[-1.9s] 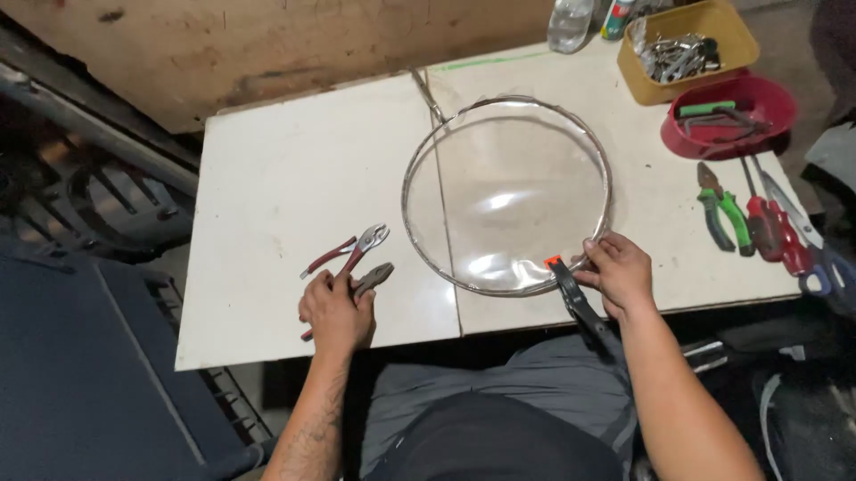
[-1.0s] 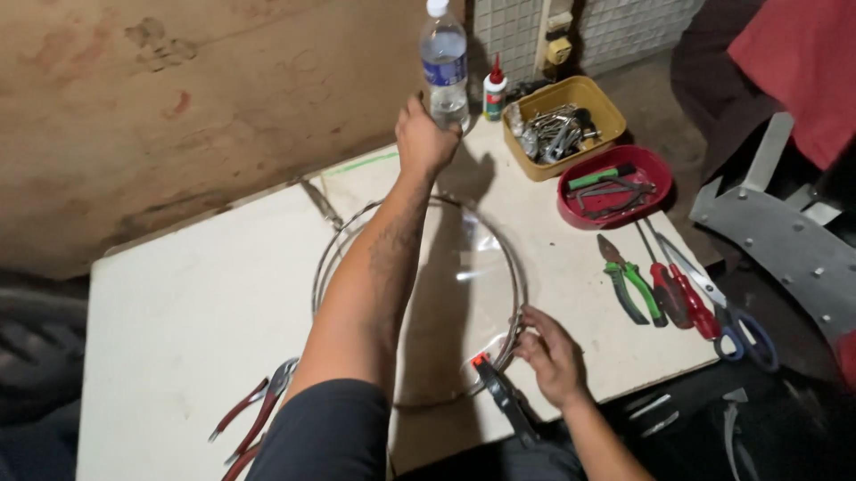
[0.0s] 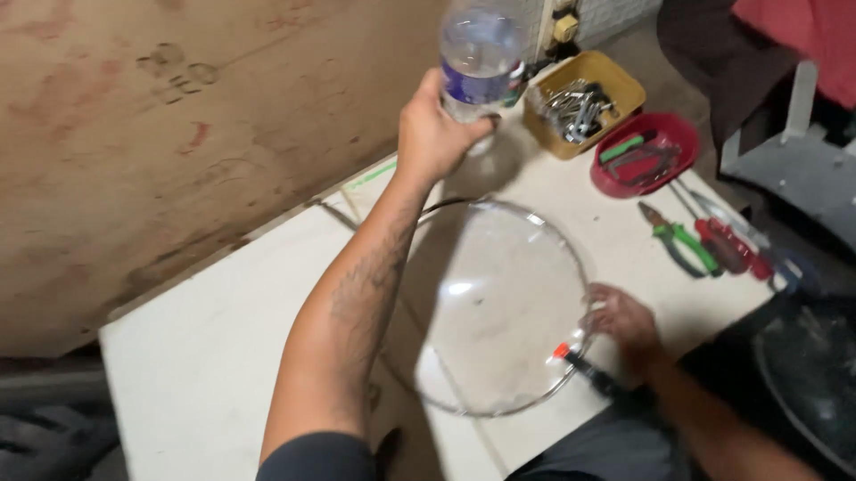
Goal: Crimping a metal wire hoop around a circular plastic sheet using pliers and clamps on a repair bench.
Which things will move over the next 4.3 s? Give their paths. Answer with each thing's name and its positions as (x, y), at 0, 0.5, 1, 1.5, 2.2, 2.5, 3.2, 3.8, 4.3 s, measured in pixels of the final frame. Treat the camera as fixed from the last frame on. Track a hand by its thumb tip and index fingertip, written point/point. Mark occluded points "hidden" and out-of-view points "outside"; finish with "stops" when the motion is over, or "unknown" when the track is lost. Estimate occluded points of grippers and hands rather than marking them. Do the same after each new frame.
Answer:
clear water bottle with blue label: (477, 73) (421, 314) (459, 352) (352, 454) (294, 429) (287, 421) (209, 462) (118, 447) outside
red-handled slip-joint pliers with shiny jaws: (343, 434) (343, 434) (343, 434) (343, 434) (377, 418) (376, 416) (373, 414) (451, 379) (470, 366)
red and black combination pliers: outside outside outside outside outside outside (366, 468) (460, 365) (482, 355)
left hand: (493, 120)/(460, 88) (419, 374)/(401, 312) (298, 470)/(291, 440) outside/(303, 447) outside/(301, 429) outside/(288, 435) outside/(238, 460) outside/(177, 456) outside
right hand: (607, 300)/(592, 287) (424, 390)/(463, 281) (427, 391)/(483, 340) outside/(368, 423) outside/(322, 446) outside/(340, 459) (345, 414)/(367, 408) (467, 339)/(463, 333) (488, 323)/(491, 327)

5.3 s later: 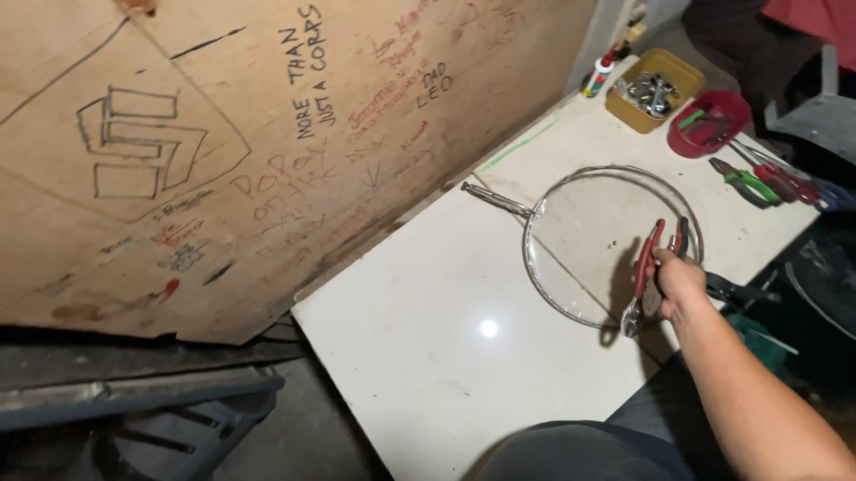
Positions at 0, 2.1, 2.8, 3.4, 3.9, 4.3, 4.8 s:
red-handled slip-joint pliers with shiny jaws: (641, 285) (621, 282) (613, 287) (593, 315) (601, 325) (574, 372) (546, 362)
red and black combination pliers: (666, 265) (640, 261) (633, 267) (619, 292) (638, 312) (673, 355) (598, 351)
right hand: (657, 249)/(659, 256) (629, 247)/(631, 252) (623, 257)/(622, 263) (600, 275)/(598, 280) (613, 302)/(612, 296) (653, 343)/(642, 331) (591, 371)/(584, 348)

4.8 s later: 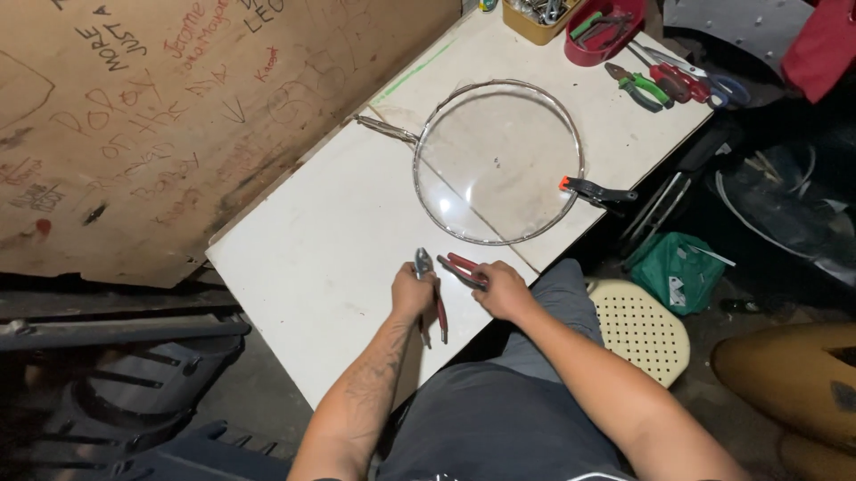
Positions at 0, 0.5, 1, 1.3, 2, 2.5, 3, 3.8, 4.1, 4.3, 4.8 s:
metal hoop with clear plastic sheet: (498, 162) (498, 162) (498, 162) (510, 168) (502, 189) (502, 197) (502, 197) (474, 185) (475, 186) stops
black spring clamp with orange tips: (594, 192) (594, 192) (607, 198) (604, 209) (587, 246) (581, 254) (584, 254) (568, 240) (564, 246) stops
left hand: (434, 273)/(424, 270) (428, 260)/(423, 259) (430, 229)/(414, 223) (442, 214)/(424, 200) (429, 213)/(417, 206) (424, 217)/(413, 212) (423, 213)/(413, 209) (389, 201)/(381, 196) stops
right hand: (476, 294)/(473, 274) (468, 288)/(468, 266) (600, 214)/(622, 191) (612, 227)/(617, 212) (597, 275)/(591, 259) (576, 278)/(579, 258) (582, 279)/(578, 267) (579, 261)/(558, 247) (577, 280)/(556, 267) (570, 284)/(562, 273) (582, 289)/(583, 277)

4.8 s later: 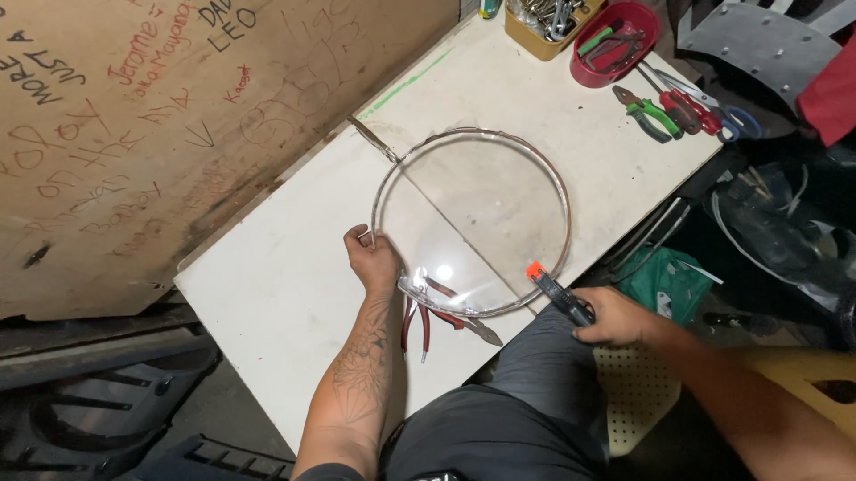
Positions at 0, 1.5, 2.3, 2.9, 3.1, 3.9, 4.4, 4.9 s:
metal hoop with clear plastic sheet: (471, 220) (450, 219) (453, 218) (455, 216) (455, 214) (463, 225) (455, 253) (470, 238)
black spring clamp with orange tips: (562, 297) (575, 183) stops
silver locking pliers: (374, 139) (352, 149) (352, 149) (352, 149) (352, 149) (365, 147) (376, 148) (432, 115)
left hand: (376, 237)/(363, 230) (379, 316)/(367, 302) (350, 370)/(339, 354) (357, 353)/(347, 338) (371, 340)/(361, 325) (399, 309)/(386, 293) (384, 320)/(364, 298) (379, 266)/(372, 249)
right hand: (575, 338)/(576, 323) (555, 201)/(583, 176) (534, 208)/(550, 209) (533, 201)/(545, 198) (532, 194)/(538, 196) (549, 206)/(551, 211) (551, 256)/(543, 260) (554, 273)/(545, 276)

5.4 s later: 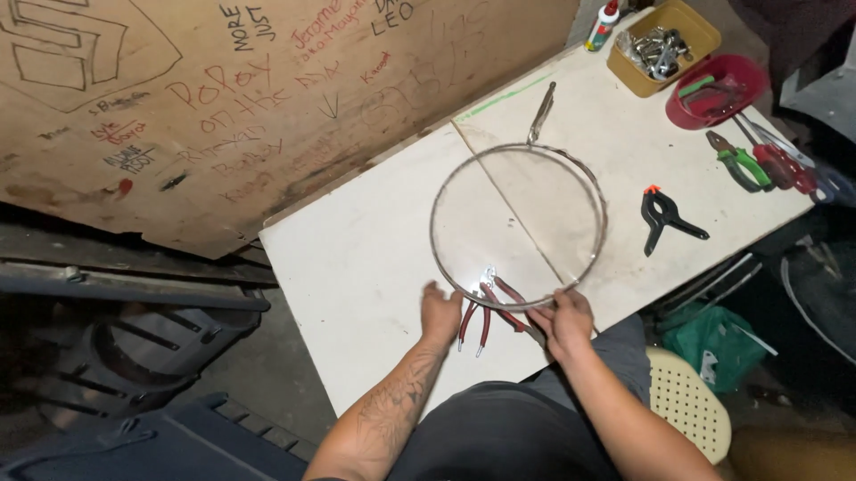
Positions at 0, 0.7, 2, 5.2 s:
metal hoop with clear plastic sheet: (518, 226) (500, 204) (499, 201) (496, 195)
black spring clamp with orange tips: (663, 216) (663, 216) (665, 212) (677, 269)
silver locking pliers: (542, 114) (570, 116) (576, 110) (576, 110)
left hand: (462, 292)/(435, 284) (463, 270)/(456, 275) (467, 269)/(469, 275) unknown
right hand: (558, 290)/(567, 290) (512, 268)/(509, 275) (647, 235)/(695, 214) (678, 286)/(690, 293)

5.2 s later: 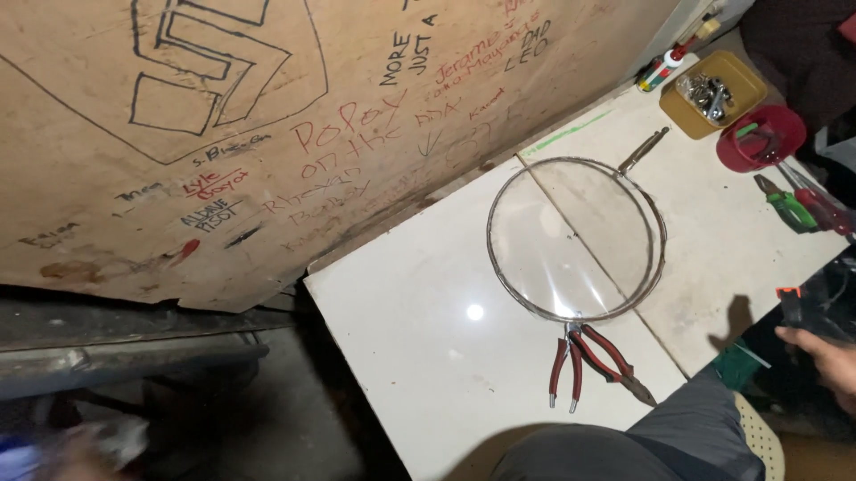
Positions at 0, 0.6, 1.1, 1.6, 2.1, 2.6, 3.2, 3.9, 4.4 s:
black spring clamp with orange tips: (793, 318) (728, 311) (703, 299) (658, 322) (681, 355) (686, 323) (667, 302) (672, 293) (715, 296)
right hand: (779, 331)/(781, 335) (728, 332)/(719, 328) (717, 338)/(690, 308) (679, 338)/(637, 316) (652, 277)/(642, 269) (623, 261)/(617, 254) (617, 255)/(615, 251) (625, 258)/(624, 258) (629, 261)/(620, 263)

